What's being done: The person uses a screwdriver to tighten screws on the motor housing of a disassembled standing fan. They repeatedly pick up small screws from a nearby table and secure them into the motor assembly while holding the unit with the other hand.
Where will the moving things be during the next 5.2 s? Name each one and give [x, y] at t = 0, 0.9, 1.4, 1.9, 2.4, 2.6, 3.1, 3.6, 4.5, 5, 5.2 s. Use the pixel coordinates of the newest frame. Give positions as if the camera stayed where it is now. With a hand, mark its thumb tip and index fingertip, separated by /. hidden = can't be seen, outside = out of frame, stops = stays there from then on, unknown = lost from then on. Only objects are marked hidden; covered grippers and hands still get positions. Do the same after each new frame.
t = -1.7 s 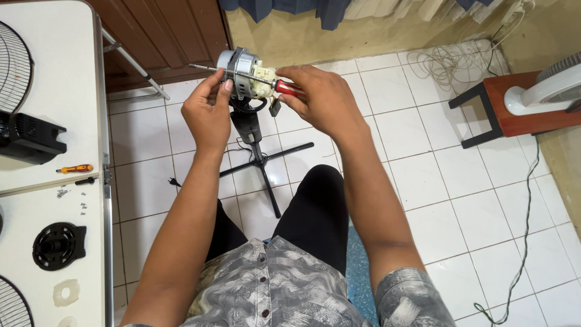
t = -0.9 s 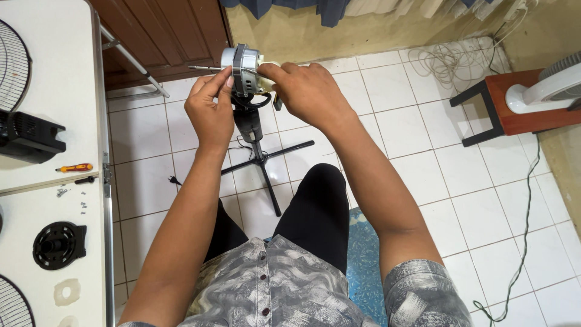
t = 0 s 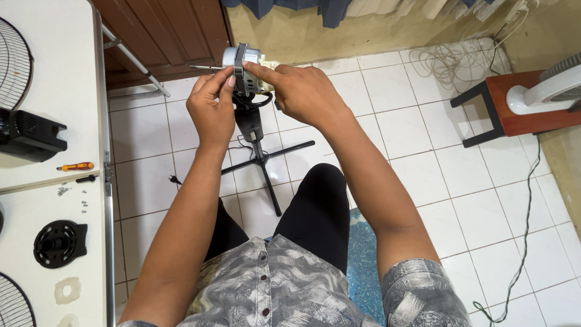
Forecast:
screwdriver with stars-and-stripes handle: hidden hidden [261, 88] hidden hidden hidden hidden hidden [219, 152] [205, 156] [192, 157]
long silver screw: hidden hidden [243, 80] [203, 120] [185, 141] [182, 145] [183, 147] [190, 149] [200, 153] [185, 159] [174, 159]
left hand: [232, 78]/[232, 67] [233, 80]/[231, 70] [226, 88]/[224, 80] [189, 123]/[194, 117] [181, 144]/[181, 135] [178, 147]/[176, 138] [182, 150]/[177, 143] [186, 150]/[187, 144] [196, 157]/[195, 149] [183, 161]/[176, 157] [172, 162]/[166, 157]
right hand: [284, 89]/[246, 62] [290, 95]/[257, 63] [283, 109]/[254, 73] [251, 150]/[213, 113] [233, 166]/[192, 135] [228, 167]/[189, 137] [231, 165]/[188, 139] [228, 164]/[189, 136] [206, 158]/[206, 151] [192, 162]/[190, 152] [180, 163]/[180, 158]

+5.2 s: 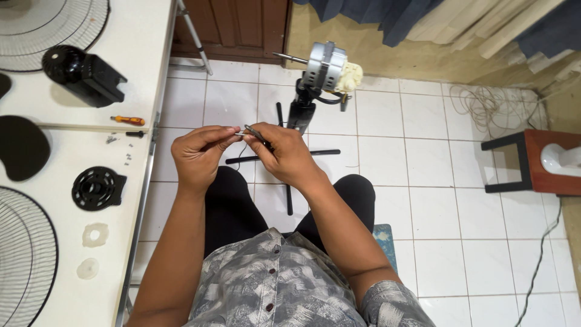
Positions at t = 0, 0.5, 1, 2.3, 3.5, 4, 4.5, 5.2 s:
screwdriver with stars-and-stripes handle: [258, 136] [205, 144] [169, 160] [137, 162] [185, 149] [267, 125] [379, 138] [399, 144]
silver fan motor with cream gearbox: [329, 68] [329, 68] [329, 68] [329, 68] [329, 68] [329, 68] [329, 68] [361, 69]
long silver screw: [240, 134] [189, 147] [156, 160] [125, 168] [126, 143] hidden hidden hidden
left hand: [235, 137]/[233, 130] [186, 151]/[183, 145] [152, 169]/[148, 159] [123, 168]/[124, 163] [131, 144]/[126, 141] [240, 123]/[242, 120] [336, 109]/[328, 85] [363, 85]/[351, 39]
right hand: [246, 139]/[246, 134] [194, 149]/[196, 149] [159, 166]/[161, 163] [124, 170]/[132, 168] [187, 158]/[181, 153] [265, 135]/[261, 117] [372, 141]/[369, 122] [389, 150]/[389, 137]

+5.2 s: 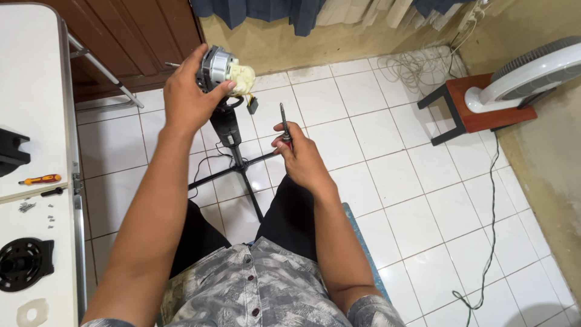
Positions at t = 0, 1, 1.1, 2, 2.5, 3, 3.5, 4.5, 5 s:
screwdriver with stars-and-stripes handle: [286, 133] [259, 135] [256, 135] [247, 145] [240, 134] stops
silver fan motor with cream gearbox: [221, 72] [210, 85] [209, 85] [214, 76] [216, 76] [217, 77] [218, 78] stops
left hand: [234, 86]/[205, 45] [198, 90]/[202, 55] [194, 85]/[201, 56] [213, 74]/[199, 52] [201, 79]/[199, 50] [204, 81]/[200, 53] [205, 83]/[201, 54] stops
right hand: [278, 141]/[276, 128] [252, 142]/[254, 123] [251, 145]/[253, 116] [248, 159]/[247, 133] [244, 147]/[238, 122] [242, 139]/[238, 119] [240, 141]/[235, 120] [247, 136]/[237, 119] [250, 134]/[250, 133]

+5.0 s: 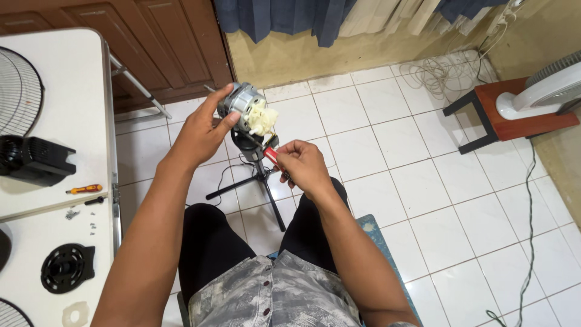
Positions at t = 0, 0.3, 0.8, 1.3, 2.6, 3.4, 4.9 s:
screwdriver with stars-and-stripes handle: [271, 155] [269, 159] [268, 159] [269, 157] [275, 148] stops
left hand: [240, 114]/[231, 84] [237, 118]/[231, 91] [243, 123]/[235, 91] [238, 117]/[226, 83] [232, 123]/[231, 120] [231, 120]/[230, 117] [227, 123]/[227, 119]
right hand: [279, 157]/[278, 156] [279, 160]/[271, 157] [271, 160]/[267, 165] [274, 159]/[282, 168] [280, 151]/[283, 151] [276, 146]/[283, 140] [283, 143]/[289, 137]

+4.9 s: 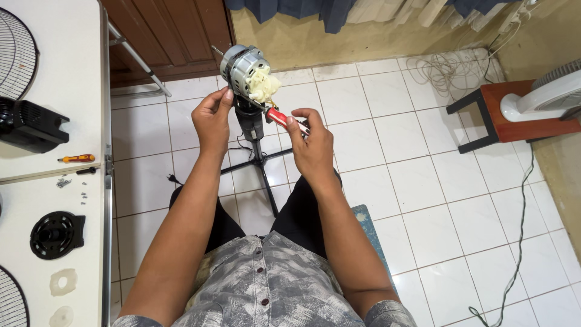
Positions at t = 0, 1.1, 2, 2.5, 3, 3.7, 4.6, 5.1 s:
right hand: [287, 117]/[293, 112] [288, 128]/[297, 118] [295, 120]/[305, 113] [297, 119]/[302, 116] [299, 118]/[305, 114] [295, 125]/[305, 107] [293, 127]/[304, 112] [289, 132]/[295, 116]

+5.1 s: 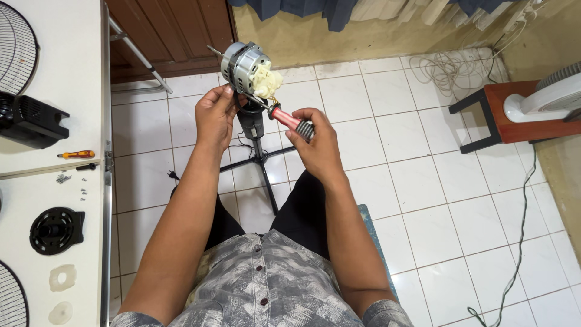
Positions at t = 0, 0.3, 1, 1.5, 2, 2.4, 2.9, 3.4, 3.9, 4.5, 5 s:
right hand: [289, 131]/[296, 115] [285, 131]/[294, 123] [296, 118]/[302, 115] [296, 116]/[300, 111] [294, 114]/[298, 112] [290, 122]/[301, 107] [291, 121]/[301, 104] [289, 119]/[298, 103] [293, 122]/[304, 108] [287, 117]/[306, 104] [291, 117]/[304, 105]

